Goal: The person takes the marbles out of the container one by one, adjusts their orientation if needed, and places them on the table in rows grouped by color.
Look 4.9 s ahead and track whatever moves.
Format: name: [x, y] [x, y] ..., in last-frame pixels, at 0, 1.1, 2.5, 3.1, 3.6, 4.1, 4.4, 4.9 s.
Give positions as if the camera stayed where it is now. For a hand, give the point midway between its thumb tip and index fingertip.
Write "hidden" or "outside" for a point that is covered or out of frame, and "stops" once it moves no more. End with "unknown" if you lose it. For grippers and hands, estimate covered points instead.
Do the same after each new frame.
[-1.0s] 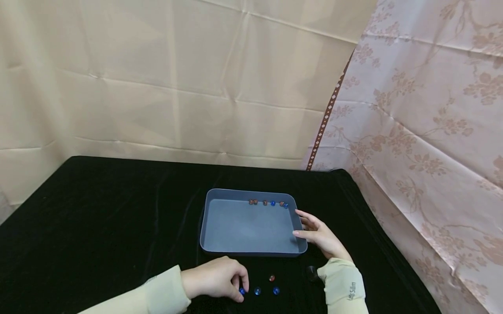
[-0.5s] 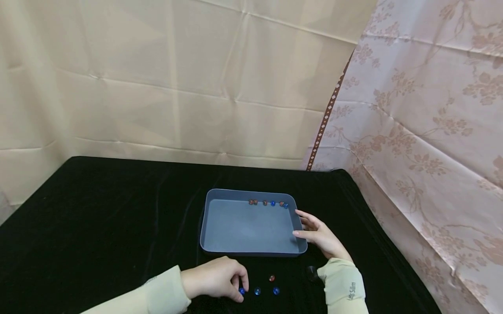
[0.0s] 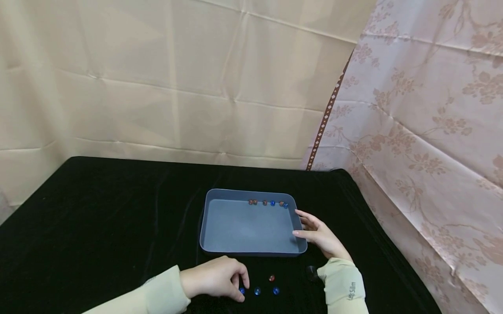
left hand: [246, 295] [249, 269] [257, 215] [254, 198] [254, 195] [254, 197] [253, 200] [253, 202]

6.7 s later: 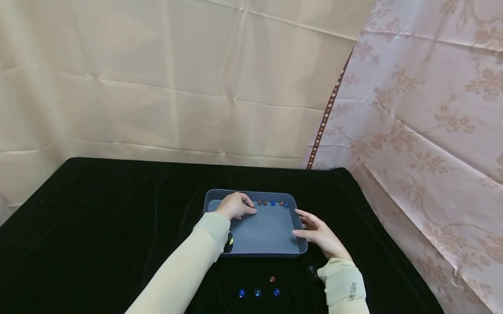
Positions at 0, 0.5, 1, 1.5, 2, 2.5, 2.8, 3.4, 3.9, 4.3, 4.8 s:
reddish amber glass marble: [254, 208] [257, 205] [261, 199] [267, 203] [270, 215] [266, 227] [266, 235] [261, 249] [260, 257] [259, 263] [259, 271]
left hand: [255, 210] [258, 208] [264, 201] [269, 204] [273, 216] [269, 228] [268, 237] [264, 249] [263, 258] [262, 266] [262, 274]

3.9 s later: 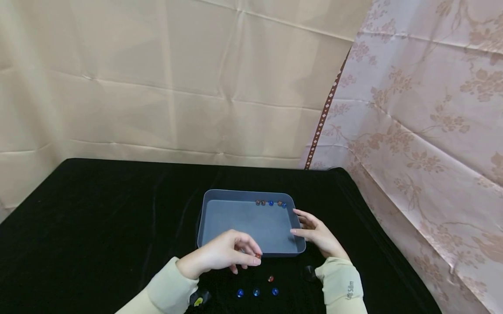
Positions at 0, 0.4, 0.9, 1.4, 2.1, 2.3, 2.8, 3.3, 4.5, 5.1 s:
reddish amber glass marble: [258, 256] [257, 262] [257, 270] [256, 277] stops
left hand: [261, 258] [261, 265] [260, 273] [261, 281] [259, 283] [259, 283] [258, 282] [258, 281] [257, 248] [268, 218]

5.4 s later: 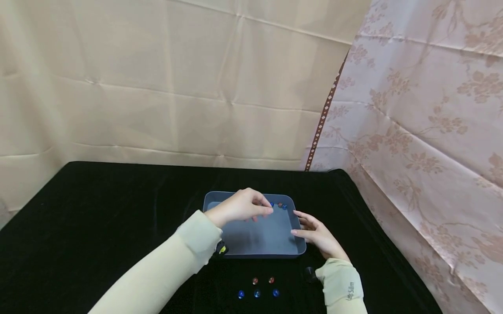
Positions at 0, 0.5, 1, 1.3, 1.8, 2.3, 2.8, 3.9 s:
left hand: [272, 211] [269, 203] [265, 200] [264, 200] [264, 202] [265, 209] [260, 206] [253, 206]

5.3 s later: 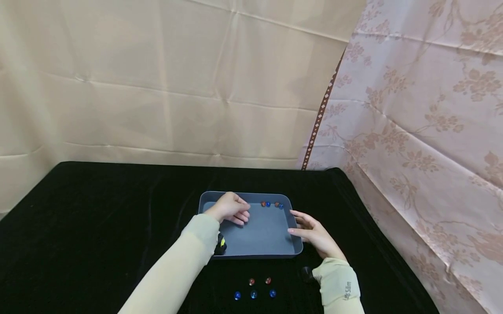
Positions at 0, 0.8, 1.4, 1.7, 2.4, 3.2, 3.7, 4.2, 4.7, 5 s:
dark brown glass marble: [248, 208] [257, 210] [259, 216] [258, 226] [256, 257] [251, 269] [245, 271] [240, 271] stops
left hand: [251, 208] [262, 207] [267, 220] [266, 230] [264, 263] [259, 276] [253, 278] [247, 278] stops

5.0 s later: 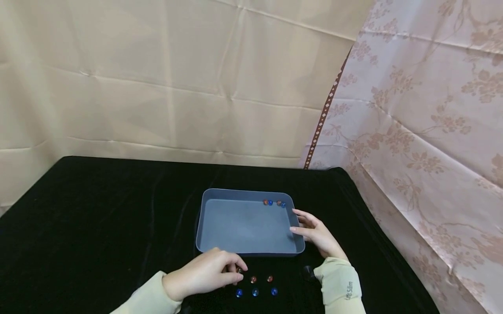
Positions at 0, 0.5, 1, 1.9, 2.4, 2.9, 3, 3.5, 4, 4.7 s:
left hand: [247, 275] [246, 278] [244, 278] [242, 281] [243, 283] [242, 283] [241, 282] [240, 274] [249, 258] [265, 224]

